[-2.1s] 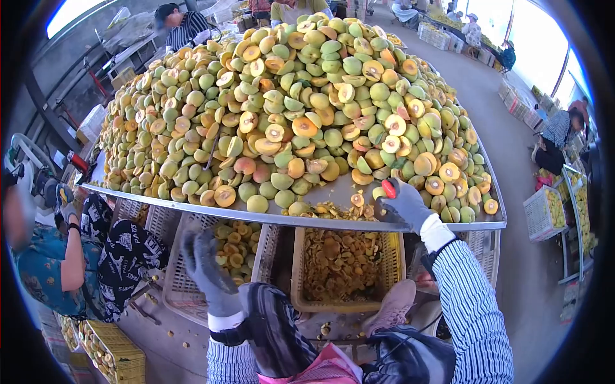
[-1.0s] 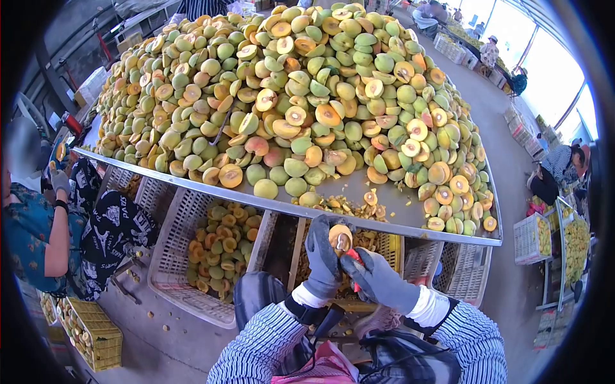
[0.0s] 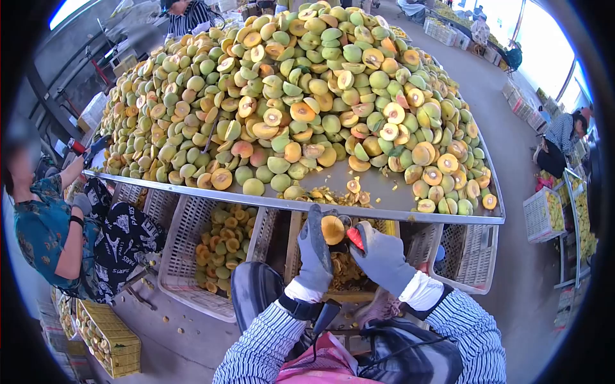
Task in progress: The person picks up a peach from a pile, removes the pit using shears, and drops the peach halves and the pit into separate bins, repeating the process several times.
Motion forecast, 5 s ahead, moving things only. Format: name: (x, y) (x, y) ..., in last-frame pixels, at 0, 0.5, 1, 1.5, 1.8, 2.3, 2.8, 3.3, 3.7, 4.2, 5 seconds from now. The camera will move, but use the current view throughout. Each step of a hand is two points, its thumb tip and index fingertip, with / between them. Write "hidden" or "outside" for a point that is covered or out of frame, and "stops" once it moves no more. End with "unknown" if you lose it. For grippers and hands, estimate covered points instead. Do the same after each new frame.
red-handled pitting tool: (354, 235) (360, 247) (378, 242) (418, 153) (368, 198) (336, 239) (331, 247) (339, 267) (343, 265) (354, 257) (345, 261)
peach half: (332, 229) (345, 250) (346, 263) hidden hidden hidden hidden hidden hidden hidden hidden
peach half: (424, 154) (424, 154) (424, 154) (424, 152) (342, 222) (322, 227) (322, 236) (323, 236) (327, 239) (310, 226) (315, 232)
left hand: (314, 209)/(332, 211) (344, 243)/(344, 240) (348, 262)/(342, 237) (237, 233)/(225, 213) (326, 207)/(343, 209) (325, 223)/(323, 214) (317, 219)/(315, 210) (308, 209)/(335, 223) (324, 214)/(341, 231) (279, 194)/(315, 200) (289, 215)/(306, 200)
right hand: (352, 247)/(360, 229) (372, 255)/(374, 245) (379, 252)/(387, 237) (407, 161)/(421, 151) (357, 203)/(361, 204) (329, 249)/(346, 238) (324, 255)/(337, 247) (327, 255)/(333, 269) (336, 250)/(333, 271) (349, 266)/(365, 251) (340, 271)/(345, 274)

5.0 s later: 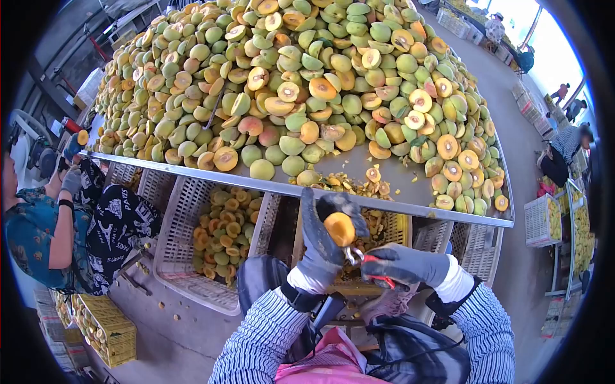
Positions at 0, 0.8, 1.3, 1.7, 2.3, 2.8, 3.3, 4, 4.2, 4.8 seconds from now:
red-handled pitting tool: (369, 262) (355, 242) (365, 272) (462, 186) (481, 173) (355, 209) (332, 229) (367, 259) (368, 256) (362, 242)
peach half: (338, 228) (342, 219) (349, 235) hidden hidden hidden hidden hidden hidden hidden
peach half: hidden hidden hidden hidden (465, 166) (335, 197) (316, 213) (357, 227) (353, 221) (350, 223)
left hand: (314, 210)/(331, 192) (318, 198)/(333, 195) (339, 201)/(355, 194) (213, 193)/(203, 178) (373, 200)/(370, 181) (329, 193)/(326, 178) (319, 203)/(310, 192) (354, 207)/(369, 217) (351, 204)/(366, 207) (357, 214)/(349, 194)
right hand: (366, 274)/(367, 276) (348, 251)/(357, 249) (357, 264)/(357, 273) (453, 193)/(466, 179) (472, 172)/(470, 169) (344, 221)/(361, 208) (319, 242)/(336, 231) (362, 241)/(356, 273) (359, 242)/(359, 266) (353, 252)/(360, 256)

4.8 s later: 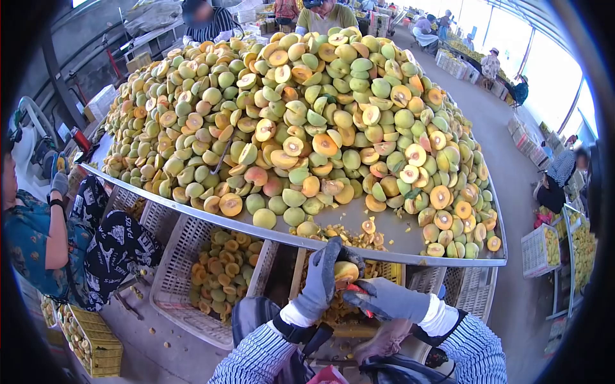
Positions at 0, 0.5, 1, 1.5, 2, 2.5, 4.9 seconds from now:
red-handled pitting tool: (355, 289) (371, 277) (361, 273) (412, 271) (547, 293) (520, 176) hidden
peach half: (345, 273) (334, 265) (337, 273) (198, 282) hidden hidden hidden
left hand: (351, 265)/(345, 247) (327, 258)/(325, 242) (330, 259)/(338, 257) (189, 270)/(185, 258) (191, 274)/(201, 256) (313, 271)/(312, 253) (364, 73)/(348, 58)
right hand: (346, 298)/(353, 301) (364, 289)/(375, 273) (359, 285)/(368, 269) (407, 286)/(419, 264) (524, 319)/(548, 277) (510, 187)/(509, 183) (484, 301)/(491, 288)

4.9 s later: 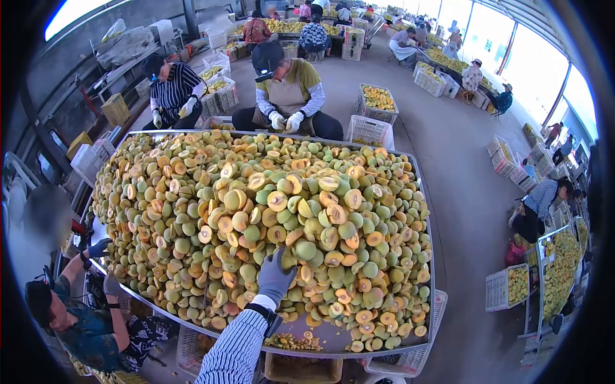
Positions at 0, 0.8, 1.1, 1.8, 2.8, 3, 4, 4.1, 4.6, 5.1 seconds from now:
red-handled pitting tool: hidden outside outside outside outside outside outside outside outside (322, 381)
peach half: (287, 257) outside outside outside outside outside outside outside outside outside
left hand: (293, 269)/(281, 248) outside/(324, 375) outside outside outside outside outside outside outside outside
right hand: outside/(382, 383) outside outside outside outside outside outside outside outside outside/(328, 377)

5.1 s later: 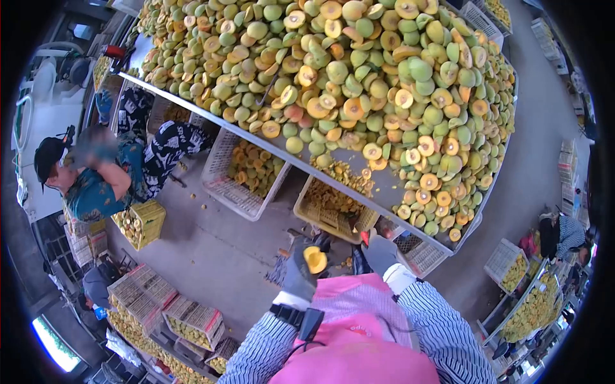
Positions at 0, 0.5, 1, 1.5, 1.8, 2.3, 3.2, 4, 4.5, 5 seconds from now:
red-handled pitting tool: (364, 237) (440, 140) (391, 210) (350, 230) (334, 242) (337, 259) (420, 147) (419, 170) (391, 245) (298, 316)
peach half: hidden hidden (363, 196) (338, 216) (325, 227) (326, 232) hidden hidden hidden hidden
peach half: hidden hidden hidden hidden hidden hidden hidden hidden (363, 209) (264, 289)
left hand: (295, 238)/(308, 241) (287, 207)/(290, 203) (350, 182)/(362, 181) (317, 198)/(341, 200) (306, 202)/(333, 214) (310, 201)/(333, 219) (344, 206)/(350, 206) (379, 181)/(386, 182) (368, 213)/(358, 182) (242, 282)/(255, 240)
right hand: (364, 244)/(372, 236) (435, 147)/(448, 132) (377, 217)/(384, 200) (346, 240)/(354, 231) (330, 250)/(334, 248) (340, 242)/(332, 267) (424, 158)/(426, 138) (409, 178)/(421, 157) (380, 261)/(393, 244) (285, 335)/(313, 311)

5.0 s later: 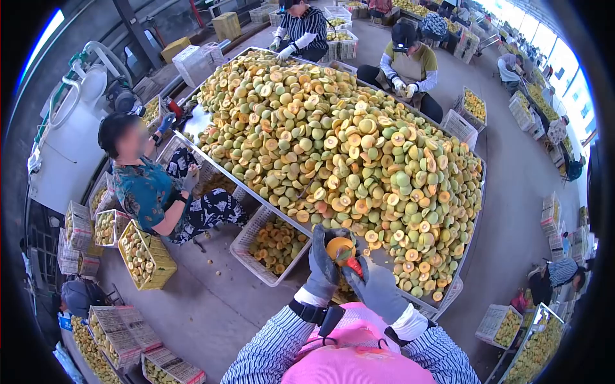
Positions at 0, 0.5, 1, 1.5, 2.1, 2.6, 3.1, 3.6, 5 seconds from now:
red-handled pitting tool: (353, 264) (365, 293) (383, 294) (382, 309) (352, 276) (374, 273) (434, 211) (436, 175) (358, 284)
peach half: (340, 250) (363, 258) (369, 266) (353, 273) (329, 272) (317, 280) hidden hidden hidden
left hand: (337, 239)/(337, 231) (347, 234)/(365, 246) (367, 253)/(364, 237) (336, 255)/(350, 255) (312, 248)/(328, 252) (302, 260)/(304, 258) (323, 255)/(325, 256) (360, 257)/(354, 254) (331, 244)/(342, 251)
right hand: (347, 273)/(358, 265) (358, 284)/(356, 291) (380, 284)/(378, 302) (380, 299)/(376, 318) (350, 284)/(357, 271) (372, 280)/(381, 271) (428, 217)/(436, 209) (430, 180)/(440, 169) (352, 292)/(355, 297)

